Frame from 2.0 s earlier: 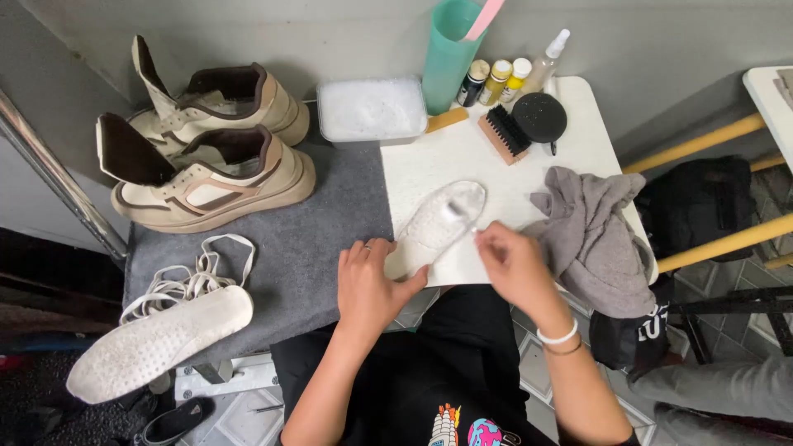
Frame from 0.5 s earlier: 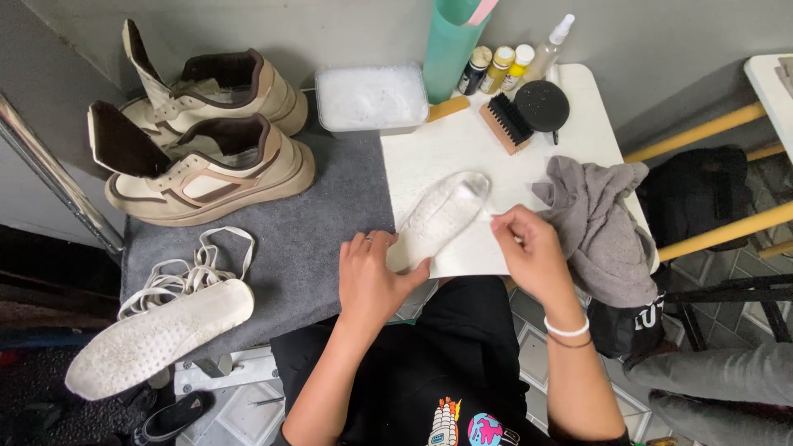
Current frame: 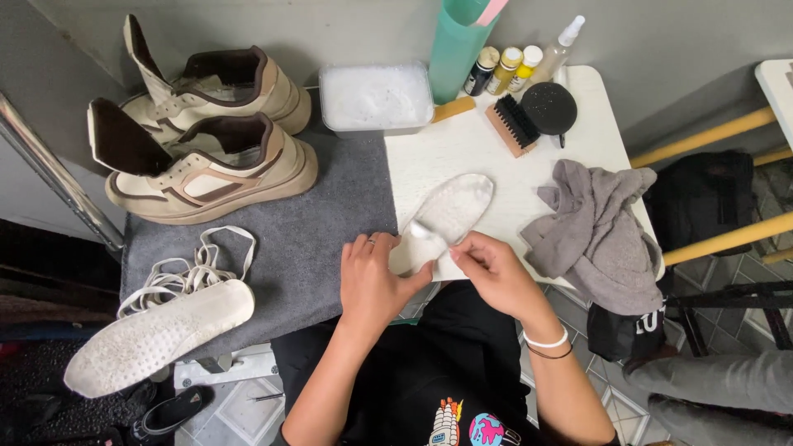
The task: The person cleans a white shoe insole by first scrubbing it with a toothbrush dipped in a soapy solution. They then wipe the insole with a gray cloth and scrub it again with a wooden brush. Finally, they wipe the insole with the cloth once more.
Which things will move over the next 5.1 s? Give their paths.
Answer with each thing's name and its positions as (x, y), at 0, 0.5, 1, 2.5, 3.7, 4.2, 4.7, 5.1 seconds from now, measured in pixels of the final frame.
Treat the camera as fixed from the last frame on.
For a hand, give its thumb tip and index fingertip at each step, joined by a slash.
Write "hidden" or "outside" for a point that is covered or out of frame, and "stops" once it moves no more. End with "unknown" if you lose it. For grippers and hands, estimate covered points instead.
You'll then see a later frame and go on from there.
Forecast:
white shoe insole: (442, 223) (428, 236) (430, 239) (446, 217) (441, 222) stops
white toothbrush: (449, 247) (403, 144) (400, 156) (370, 148) (484, 225) (508, 210) (493, 225) (497, 215)
right hand: (459, 254)/(452, 258) (411, 155)/(400, 140) (406, 175)/(402, 166) (379, 159)/(376, 155) (498, 240)/(488, 241) (516, 225)/(509, 231) (492, 242)/(488, 249) (497, 231)/(495, 241)

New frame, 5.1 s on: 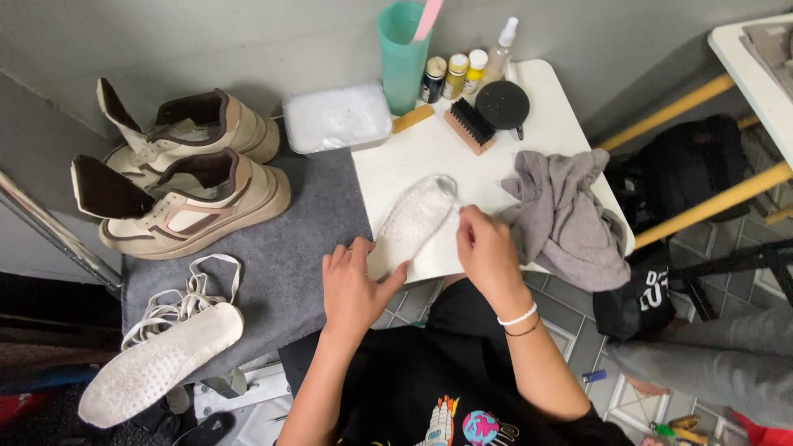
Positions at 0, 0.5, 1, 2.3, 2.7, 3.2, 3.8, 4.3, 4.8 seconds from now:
white toothbrush: (462, 209) (465, 202) (450, 206) (438, 240) (472, 200) (472, 202) (471, 200) (464, 200) (477, 196)
right hand: (464, 225)/(464, 235) (470, 217)/(467, 223) (455, 220)/(450, 224) (452, 250)/(442, 253) (481, 215)/(481, 221) (479, 218)/(475, 222) (478, 210)/(474, 218) (469, 215)/(465, 220) (485, 206)/(479, 208)

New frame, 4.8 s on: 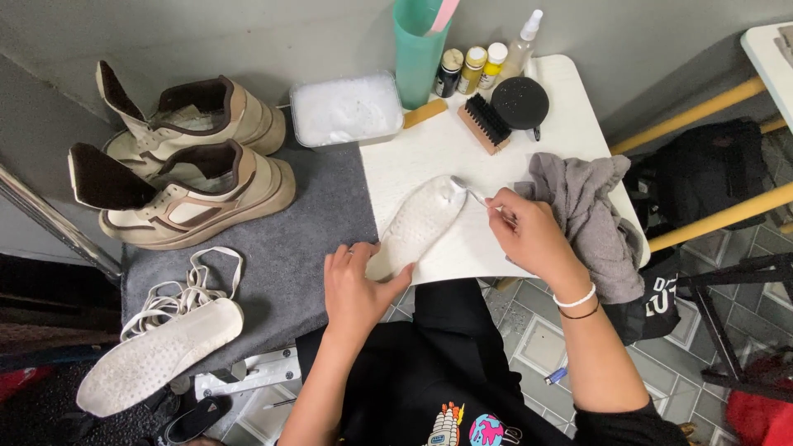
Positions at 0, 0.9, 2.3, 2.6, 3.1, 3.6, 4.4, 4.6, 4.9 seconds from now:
white shoe insole: (418, 225) (417, 227) (409, 231) (403, 239) (409, 231) (409, 230) (414, 227) stops
white toothbrush: (487, 202) (488, 205) (412, 159) (389, 158) (407, 152) (423, 173) (380, 108) (400, 117) (480, 196)
right hand: (496, 213)/(489, 215) (499, 220)/(495, 225) (423, 166)/(414, 155) (395, 182)/(389, 168) (415, 166)/(413, 154) (429, 184)/(426, 176) (383, 113)/(379, 107) (407, 126)/(404, 115) (483, 212)/(478, 208)

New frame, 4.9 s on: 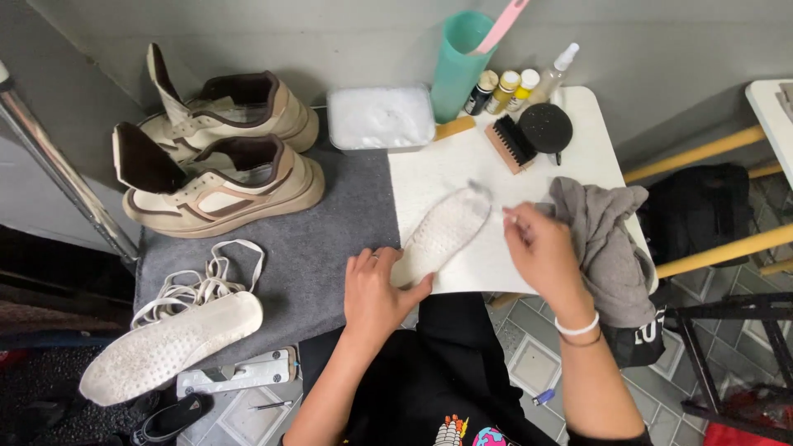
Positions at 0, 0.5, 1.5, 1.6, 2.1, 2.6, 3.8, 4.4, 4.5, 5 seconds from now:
white toothbrush: (506, 212) (499, 233) (512, 226) (504, 226) (497, 220) (481, 223) (468, 240) (439, 260) (464, 238) (454, 244)
right hand: (508, 227)/(502, 224) (501, 248)/(500, 254) (516, 242)/(506, 243) (505, 241)/(500, 242) (500, 234)/(495, 239) (482, 238)/(476, 241) (472, 249)/(464, 247) (447, 271)/(443, 275) (468, 245)/(462, 247) (456, 260)/(457, 266)

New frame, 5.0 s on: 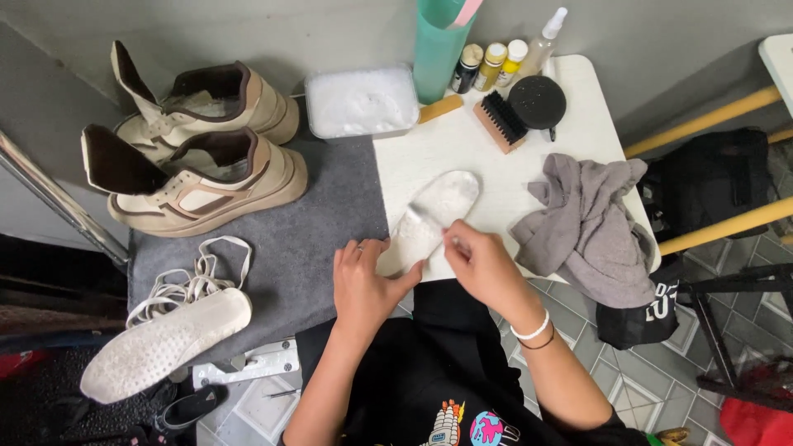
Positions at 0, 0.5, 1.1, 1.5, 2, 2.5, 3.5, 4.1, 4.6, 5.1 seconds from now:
white shoe insole: (429, 221) (426, 223) (428, 223) (428, 223) (426, 223) (426, 224) (413, 237) (413, 239) (409, 240) (416, 230)
white toothbrush: (444, 230) (476, 206) (480, 211) (476, 211) (489, 210) (499, 200) (394, 151) (391, 156) (390, 170) (364, 163)
right hand: (447, 247)/(447, 253) (476, 225)/(471, 223) (487, 226)/(482, 225) (475, 223)/(470, 224) (494, 223)/(494, 229) (505, 214)/(502, 211) (398, 162)/(388, 145) (397, 169)/(395, 155) (404, 184)/(393, 176) (373, 175)/(361, 162)

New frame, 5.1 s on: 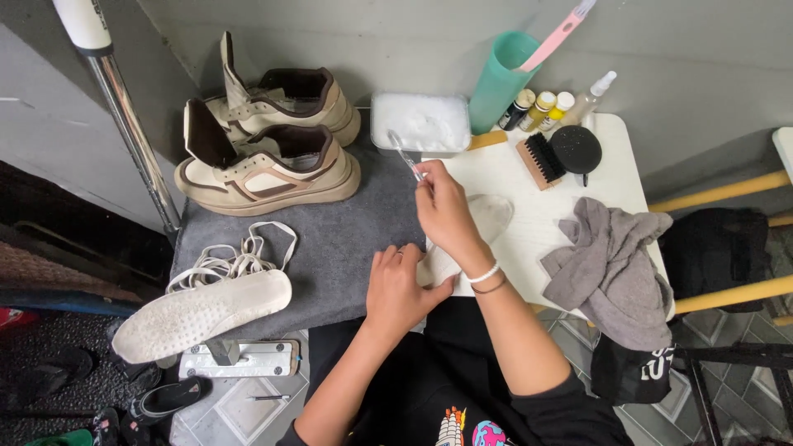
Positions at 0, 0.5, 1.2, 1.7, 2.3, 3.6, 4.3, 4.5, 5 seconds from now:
white shoe insole: (456, 244) (456, 257) (447, 266) (456, 267) (445, 259) (424, 242) (437, 241) stops
white toothbrush: (419, 175) (485, 214) (503, 247) (491, 222) (494, 206) (446, 182) (449, 130) (483, 121) (457, 127)
left hand: (450, 282)/(421, 264) (444, 284)/(433, 253) (409, 278)/(394, 272) (419, 284)/(408, 280) (411, 279)/(406, 270) (419, 281)/(391, 240) (421, 282)/(399, 238) stops
right hand: (425, 187)/(415, 174) (494, 233)/(484, 215) (509, 266)/(497, 248) (505, 223)/(487, 217) (494, 216)/(491, 191) (454, 192)/(443, 175) (459, 137)/(444, 127) (495, 130)/(479, 123) (473, 132)/(453, 128)

